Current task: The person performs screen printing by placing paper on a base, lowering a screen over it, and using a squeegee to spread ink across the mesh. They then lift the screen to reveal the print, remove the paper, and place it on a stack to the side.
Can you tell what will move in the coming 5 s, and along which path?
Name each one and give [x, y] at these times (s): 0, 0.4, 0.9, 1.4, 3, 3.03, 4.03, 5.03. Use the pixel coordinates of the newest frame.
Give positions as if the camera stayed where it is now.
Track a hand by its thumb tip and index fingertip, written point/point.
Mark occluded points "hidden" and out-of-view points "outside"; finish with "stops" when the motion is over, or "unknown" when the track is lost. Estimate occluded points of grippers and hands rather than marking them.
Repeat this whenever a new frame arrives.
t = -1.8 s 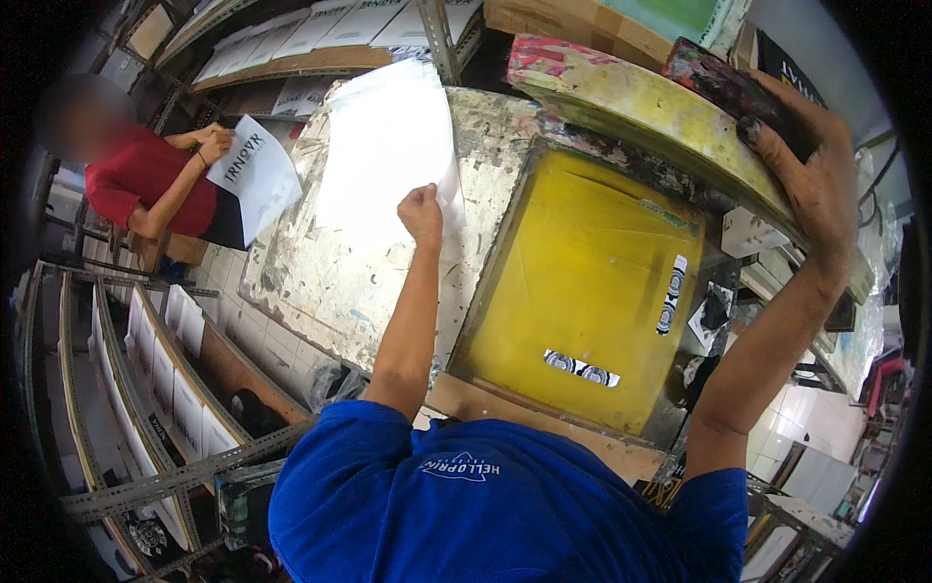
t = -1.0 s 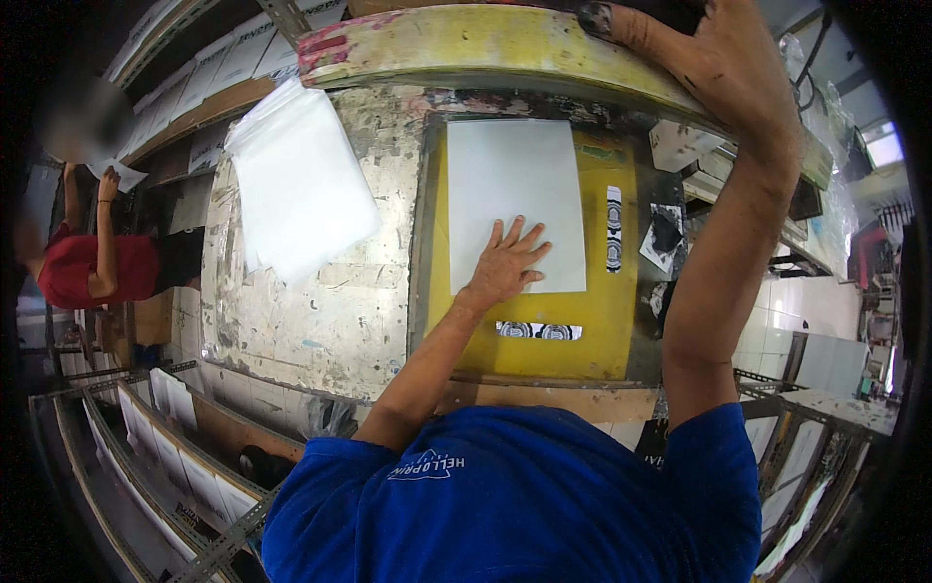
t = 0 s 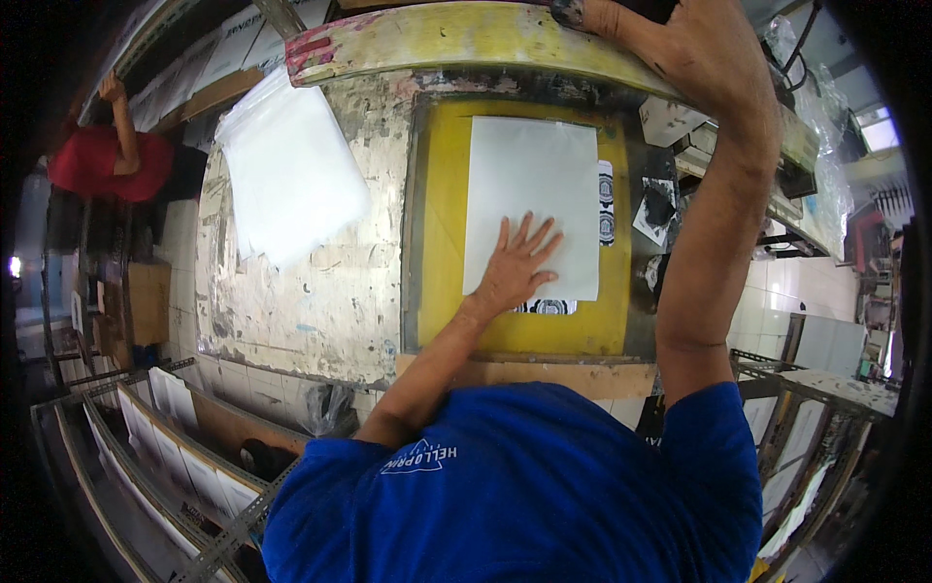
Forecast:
wooden screen printing frame: [539, 50] [526, 183] [525, 191] [522, 198] [537, 54] [539, 48] [508, 28] [508, 27]
ink-stained squeegee: [626, 9] [570, 248] [541, 267] [539, 113] outside outside outside outside
white sheet: [533, 208] hidden hidden hidden [535, 170] [535, 170] [345, 234] [226, 250]
left hand: [553, 276]/[553, 228] [451, 302]/[382, 245] [451, 325]/[422, 290] [457, 333]/[422, 296] [461, 120]/[447, 105] [466, 124]/[453, 107] [257, 257]/[260, 260] [371, 187]/[372, 184]
right hand: [577, 19]/outside [565, 257]/[549, 210] [538, 277]/[519, 234] [535, 123]/[518, 85] outside outside outside outside

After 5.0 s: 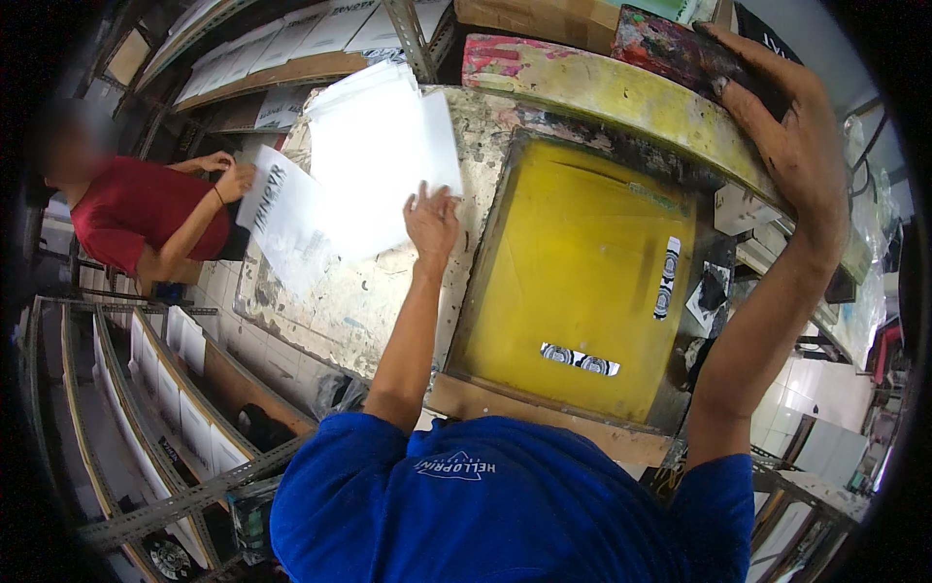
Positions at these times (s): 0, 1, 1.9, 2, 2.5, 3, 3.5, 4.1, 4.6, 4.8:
wooden screen printing frame: [648, 109] [681, 133] [618, 242] [612, 249] [602, 247] [593, 257] [591, 250] [615, 242] [674, 168] [692, 122]
ink-stained squeegee: [696, 66] [685, 80] [641, 302] [623, 323] [601, 303] [626, 174] [629, 146] [623, 303] [711, 123] [706, 75]
white sheet: [396, 175] [610, 266] hidden hidden hidden hidden hidden hidden [632, 264] [632, 264]
left hand: [454, 205]/[455, 202] [606, 334]/[621, 303] [518, 333]/[469, 262] [508, 352]/[475, 295] [497, 360]/[479, 318] [500, 365]/[478, 322] [501, 368]/[478, 324] [501, 347]/[464, 303] [531, 153]/[518, 134] [560, 172]/[553, 154]
right hand: [730, 88]/[708, 37] [719, 85]/[707, 46] [631, 312]/[636, 261] [608, 333]/[612, 289] [595, 314]/[590, 270] [621, 182]/[614, 140] [633, 149]/[624, 116] [625, 312]/[619, 254] [732, 150]/[722, 81] [739, 83]/[722, 31]

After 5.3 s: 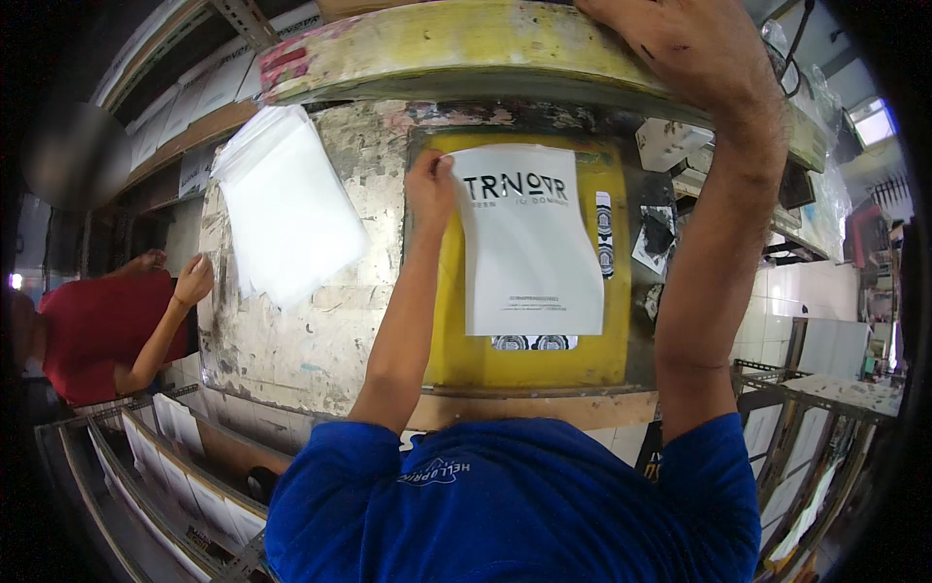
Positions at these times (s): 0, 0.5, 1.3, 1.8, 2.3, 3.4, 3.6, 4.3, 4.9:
wooden screen printing frame: [532, 55] [510, 66] [513, 63] [503, 56] [508, 69] [531, 93] [535, 99] [524, 112] [530, 124]
ink-stained squeegee: outside outside outside outside hidden hidden hidden hidden [619, 74]
white sheet: [530, 240] [337, 277] [111, 263] [111, 263] [111, 263] hidden hidden hidden hidden
white sheet: hidden hidden [285, 212] [365, 234] [496, 225] [528, 241] [530, 242] [530, 247] [529, 251]
left hand: [445, 160]/[439, 160] [261, 298]/[263, 299] [362, 231]/[356, 224] [437, 256]/[434, 242] [543, 293]/[546, 260] [575, 319]/[578, 286] [566, 305]/[565, 267] unknown
right hand: outside outside outside outside outside outside [566, 6]/outside [563, 14]/outside [592, 88]/[567, 40]

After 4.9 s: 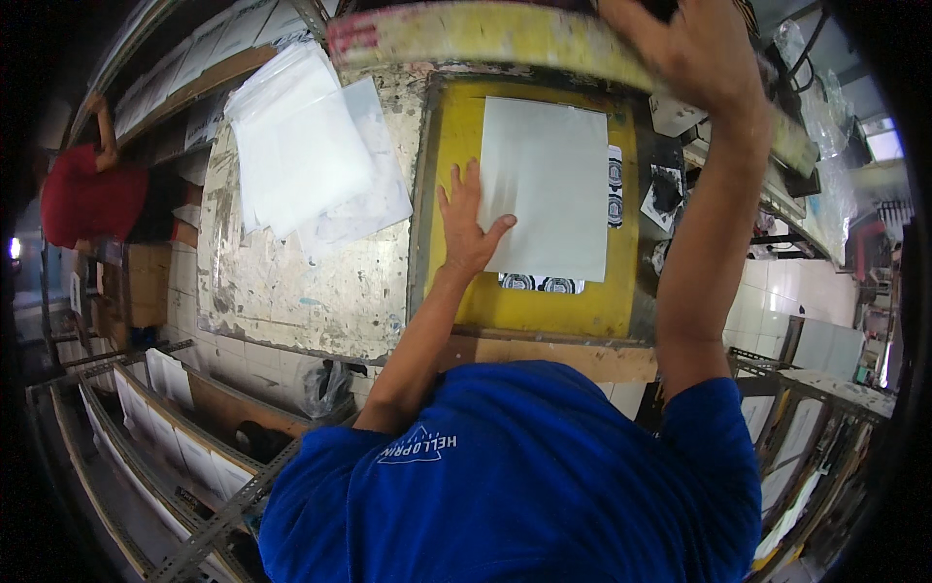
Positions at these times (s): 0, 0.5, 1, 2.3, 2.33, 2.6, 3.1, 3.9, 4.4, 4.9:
wooden screen printing frame: [561, 41] [540, 175] [540, 175] [539, 160] [540, 159] [542, 126] [573, 7] outside [556, 10] [544, 7]
ink-stained squeegee: [641, 7] [552, 252] [551, 181] [557, 199] [564, 209] [593, 146] outside outside outside outside
white sheet: [543, 189] [543, 189] [543, 189] [543, 189] [543, 189] [543, 189] [543, 196] [439, 171] [322, 227] [311, 230]
white sheet: [374, 178] [374, 178] [374, 178] [374, 178] [374, 178] [374, 178] [374, 178] [374, 178] [374, 178] [371, 151]
left hand: [519, 221]/[473, 164] [464, 303]/[427, 259] [460, 306]/[430, 269] [462, 290]/[418, 251] [462, 285]/[416, 246] [432, 192]/[372, 157] [485, 115]/[477, 100] [319, 164]/[322, 162] [216, 258]/[212, 260] [408, 215]/[401, 199]
right hand: [618, 13]/outside [546, 257]/[534, 218] [551, 195]/[533, 149] [573, 210]/[553, 155] [575, 223]/[553, 165] [600, 167]/[576, 92] outside outside outside outside

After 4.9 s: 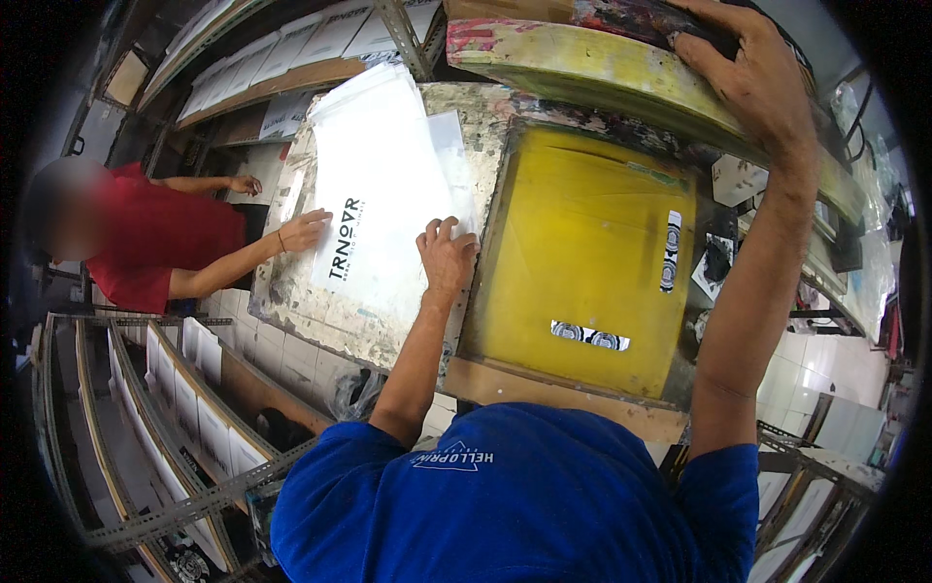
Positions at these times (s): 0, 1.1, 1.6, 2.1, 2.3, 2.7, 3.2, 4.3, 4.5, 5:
wooden screen printing frame: [633, 87] [657, 92] [656, 102] [610, 213] [604, 227] [599, 228] [597, 232] [621, 220] [645, 196] [697, 119]
ink-stained squeegee: [658, 22] hidden hidden [643, 237] [612, 298] [604, 284] [624, 158] [639, 308] [684, 214] [715, 75]
white sheet: [451, 182] [605, 242] [604, 245] [597, 300] [597, 300] [597, 300] [597, 300] [597, 300] [597, 300] [599, 251]
left hand: [476, 249]/[472, 232] [608, 312]/[625, 278] [609, 315]/[628, 281] [541, 295]/[459, 216] [521, 337]/[489, 285] [515, 341]/[489, 301] [515, 348]/[488, 307] [503, 301]/[468, 268] [493, 231]/[433, 200] [561, 160]/[552, 147]
right hand: [683, 43]/[663, 16] [688, 38]/[668, 19] [680, 36]/[668, 14] [634, 252]/[631, 200] [605, 303]/[600, 264] [599, 298]/[592, 252] [620, 165]/[610, 126] [614, 319]/[607, 269] [646, 257]/[651, 174] [683, 72]/outside

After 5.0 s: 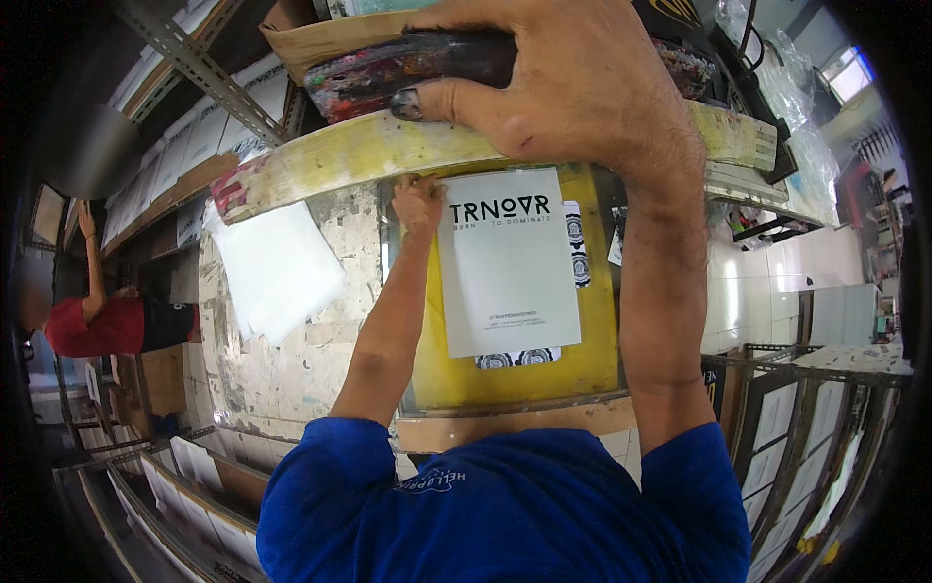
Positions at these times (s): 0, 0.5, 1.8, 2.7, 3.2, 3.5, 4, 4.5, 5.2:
wooden screen printing frame: [481, 143] [440, 126] [414, 136] [440, 138] [445, 142] [441, 144] [451, 201] [494, 260] [491, 253]
ink-stained squeegee: [488, 70] [444, 52] [444, 61] [438, 71] [424, 88] [407, 100] [468, 141] [517, 340] [505, 202]
white sheet: [508, 262] [463, 257] [246, 321] [246, 321] [246, 321] hidden hidden hidden hidden
white sheet: hidden hidden [268, 242] [497, 246] [506, 259] [505, 261] [501, 269] hidden hidden
left hand: [439, 188]/[427, 179] [349, 223]/[348, 225] [326, 259]/[323, 257] [523, 292]/[519, 256] [534, 310]/[529, 271] [534, 313]/[526, 270] [514, 305]/[480, 252] [449, 385]/[403, 353] [451, 391]/[412, 360]
right hand: [436, 96]/[391, 7] [433, 92]/[438, 28] [469, 94]/[446, 23] [435, 96]/[441, 34] [435, 99]/[441, 47] [439, 97]/[447, 45] [478, 169]/[459, 94] [504, 343]/[485, 312] [504, 214]/[480, 176]

